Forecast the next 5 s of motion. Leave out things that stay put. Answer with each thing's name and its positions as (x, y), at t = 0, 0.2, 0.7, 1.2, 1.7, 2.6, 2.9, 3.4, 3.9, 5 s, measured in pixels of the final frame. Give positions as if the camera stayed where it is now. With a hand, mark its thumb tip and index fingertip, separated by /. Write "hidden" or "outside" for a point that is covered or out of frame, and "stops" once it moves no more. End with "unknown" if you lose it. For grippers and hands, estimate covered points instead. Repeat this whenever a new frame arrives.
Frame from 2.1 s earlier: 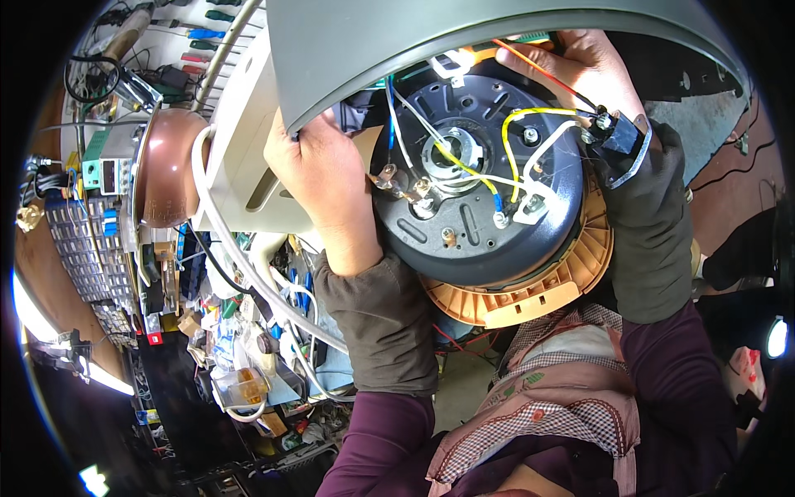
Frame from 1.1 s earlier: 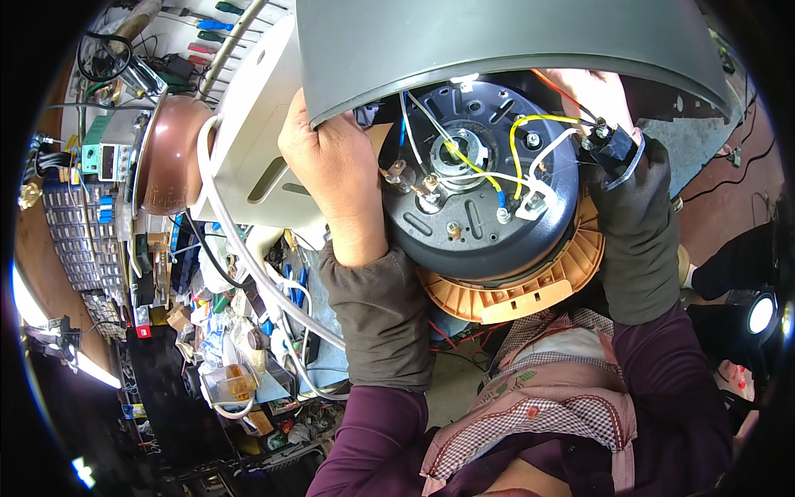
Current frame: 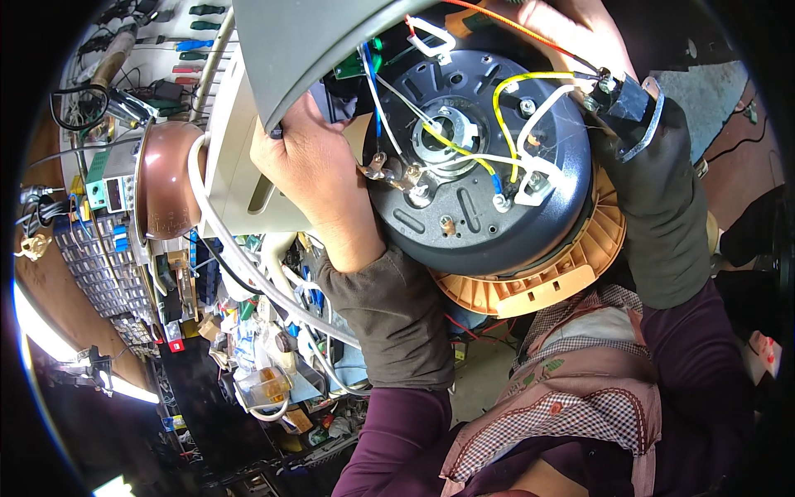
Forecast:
gray cooker outer shell: (317, 35) (298, 38) (300, 37) (368, 17) (469, 9) outside outside outside outside outside
left hand: (275, 83)/(303, 70) (281, 79)/(306, 73) (276, 76)/(306, 68) (284, 80)/(318, 93) (282, 77)/(324, 99) (302, 82)/(326, 84) (304, 82)/(329, 87) (304, 81)/(328, 92) (305, 85)/(329, 87) (301, 82)/(328, 102)

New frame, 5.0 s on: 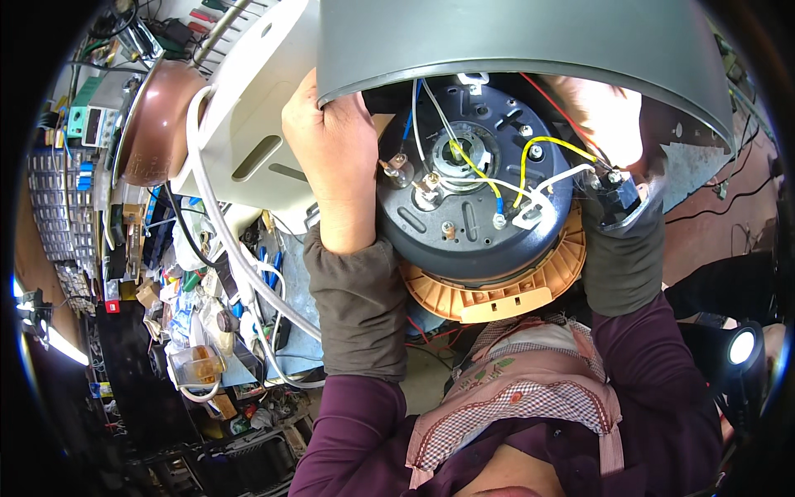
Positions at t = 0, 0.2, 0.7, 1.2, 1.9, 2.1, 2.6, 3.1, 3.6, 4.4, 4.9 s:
gray cooker outer shell: (522, 35) (521, 36) (520, 36) (523, 19) outside outside outside outside outside (538, 1) (537, 1)
yellow and green screwdriver: hidden hidden hidden hidden (677, 177) (670, 159) stops
left hand: (338, 67)/(354, 94) (338, 69)/(355, 94) (337, 68)/(357, 91) (345, 68)/(359, 69) (358, 59)/(361, 58) (366, 52)/(369, 54) (371, 50)/(376, 48) (375, 54)/(379, 42) (371, 57)/(377, 44) stops
right hand: (536, 29)/(529, 1) (529, 27)/outside (522, 22)/outside (549, 24)/outside (674, 189)/(684, 180) (650, 226)/(660, 213) (423, 95)/(419, 70) (381, 31)/(391, 23) (385, 15)/(405, 9) outside outside

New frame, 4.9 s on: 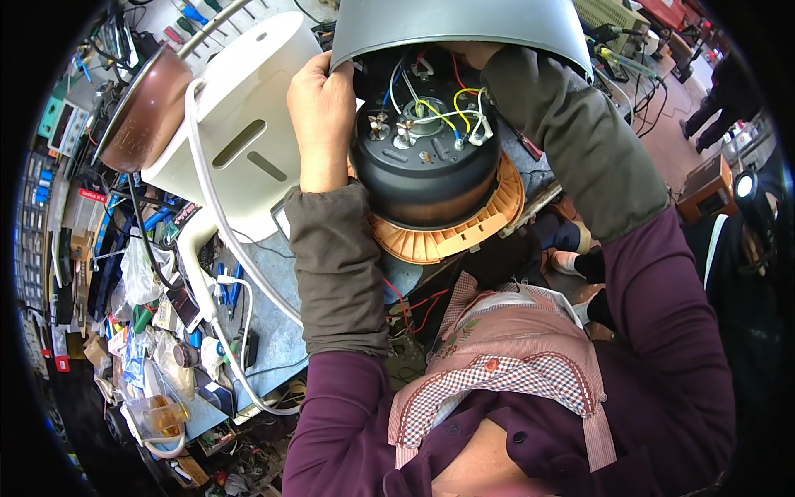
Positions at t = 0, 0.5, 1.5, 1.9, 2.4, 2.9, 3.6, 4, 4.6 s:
gray cooker outer shell: (460, 25) (457, 24) (457, 24) (457, 24) (457, 24) (457, 24) (441, 10) (411, 18) (430, 19)
green and yellow circuit board: hidden (416, 55) (365, 41) (339, 62) (406, 63) (383, 21) stops
small metal cylinder cup: hidden hidden (525, 95) (525, 95) (523, 95) (524, 94) (518, 98) (566, 81) (554, 98)
left hand: (344, 60)/(346, 59) (362, 56)/(368, 63) (358, 59)/(367, 58) (409, 105)/(390, 129) (486, 169)/(486, 170) (550, 72)/(547, 63) (475, 17)/(448, 10) (453, 27)/(446, 26) (462, 37)/(440, 25)
right hand: (395, 10)/(419, 20) (451, 49)/(463, 58) (511, 129)/(518, 132) (510, 127)/(515, 130) (528, 96)/(532, 92) (519, 109)/(536, 91) (522, 114)/(534, 89) (560, 96)/(569, 79) (555, 115)/(565, 94)

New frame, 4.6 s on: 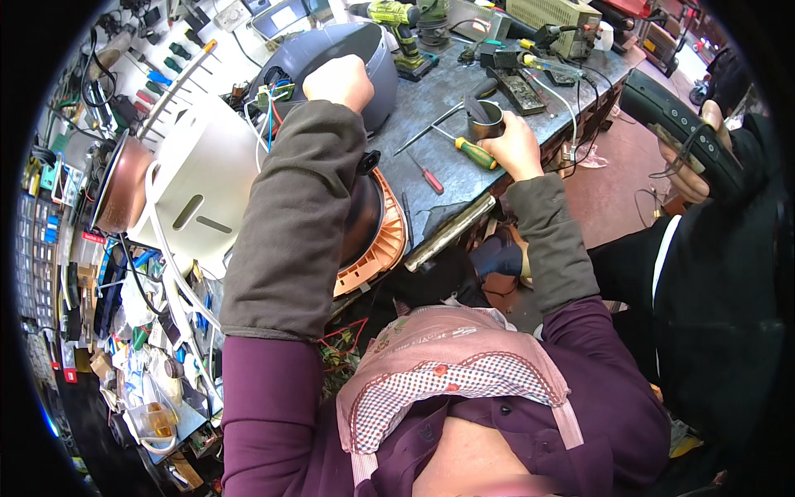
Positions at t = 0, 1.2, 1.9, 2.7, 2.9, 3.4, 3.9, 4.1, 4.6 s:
black cooker body with orange rim: (366, 224) (366, 224) (366, 224) (366, 224) (366, 224) (330, 208) (326, 214) (330, 209) (351, 175)
green and yellow circuit board: (276, 94) (317, 93) (335, 73) (226, 218) (228, 218) (224, 219) (221, 224) (227, 226) (257, 241)
left hand: (366, 82)/(347, 73) (286, 129)/(293, 110) (289, 181)/(292, 165) (256, 213)/(211, 206) (225, 228)/(207, 229) (204, 234)/(214, 231) (193, 241)/(208, 242) (200, 246)/(217, 253) (229, 267)/(257, 259)
right hand: (484, 138)/(497, 114) (384, 86)/(378, 99) (348, 82)/(347, 64) (278, 205)/(243, 201) (366, 193)/(359, 174) (395, 224)/(410, 201) (394, 240)/(409, 223) (402, 226)/(413, 209) (412, 120)/(409, 127)

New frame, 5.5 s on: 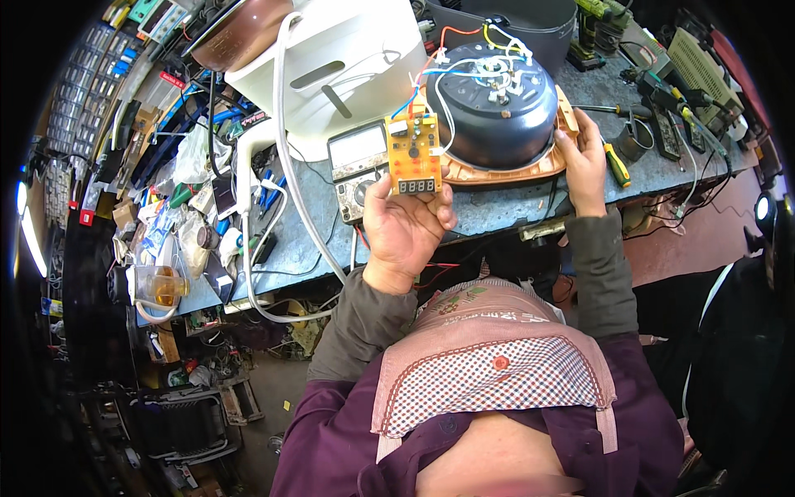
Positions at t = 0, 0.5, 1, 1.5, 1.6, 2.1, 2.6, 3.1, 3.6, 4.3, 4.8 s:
green and yellow circuit board: (414, 153) (399, 136) (394, 96) (387, 107) (391, 119) (416, 153) (413, 149) (413, 141) (413, 140) (412, 142) (372, 130)
left hand: (380, 172)/(434, 159) (377, 159)/(432, 152) (404, 140)/(370, 119) (371, 104)/(382, 98) (365, 112)/(383, 107) (382, 151)/(405, 138) (381, 148)/(405, 137) (384, 141)/(405, 127) (386, 141)/(406, 127) (384, 142)/(404, 128) (338, 111)/(362, 110)
right hand: (559, 129)/(569, 109) (580, 132)/(582, 118) stops

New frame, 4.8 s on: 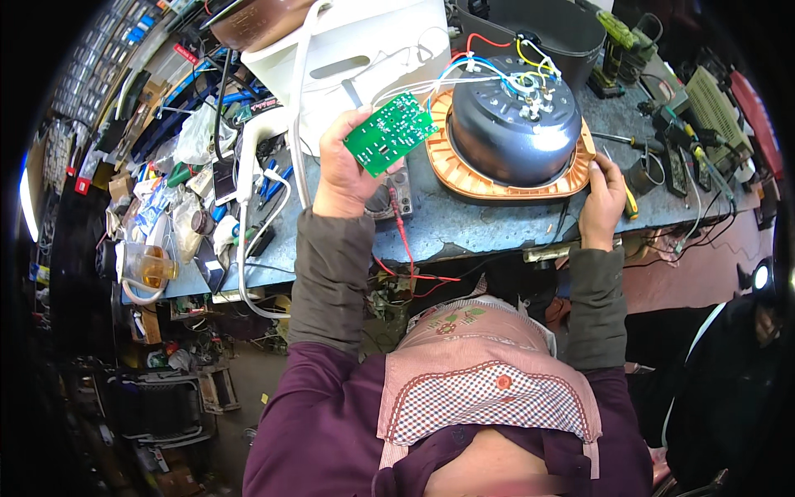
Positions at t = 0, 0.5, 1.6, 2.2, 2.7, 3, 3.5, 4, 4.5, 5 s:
green and yellow circuit board: (390, 133) (391, 129) (421, 117) (421, 117) (421, 117) (421, 117) (421, 117) (421, 117) (405, 128) (424, 156)
white steamer head with hose: (257, 129) (257, 129) (257, 129) (257, 139) (208, 144) (227, 143) (230, 138) (253, 126) stops
left hand: (359, 109)/(384, 111) (361, 102)/(388, 104) (322, 210)/(304, 194) (266, 166)/(255, 171) (223, 177)/(223, 180) (235, 176)/(227, 182) (224, 166)/(205, 165) (375, 135)/(354, 94) (390, 104)/(404, 96) (387, 103)/(412, 115)
right hand: (594, 163)/(591, 151) (595, 163)/(592, 153) (613, 160)/(609, 150) (616, 164)/(613, 153) (616, 176)/(613, 165) (614, 177)/(610, 167) (585, 168)/(588, 158) (583, 171)/(586, 159) (579, 169)/(583, 157) (437, 248)/(465, 235)

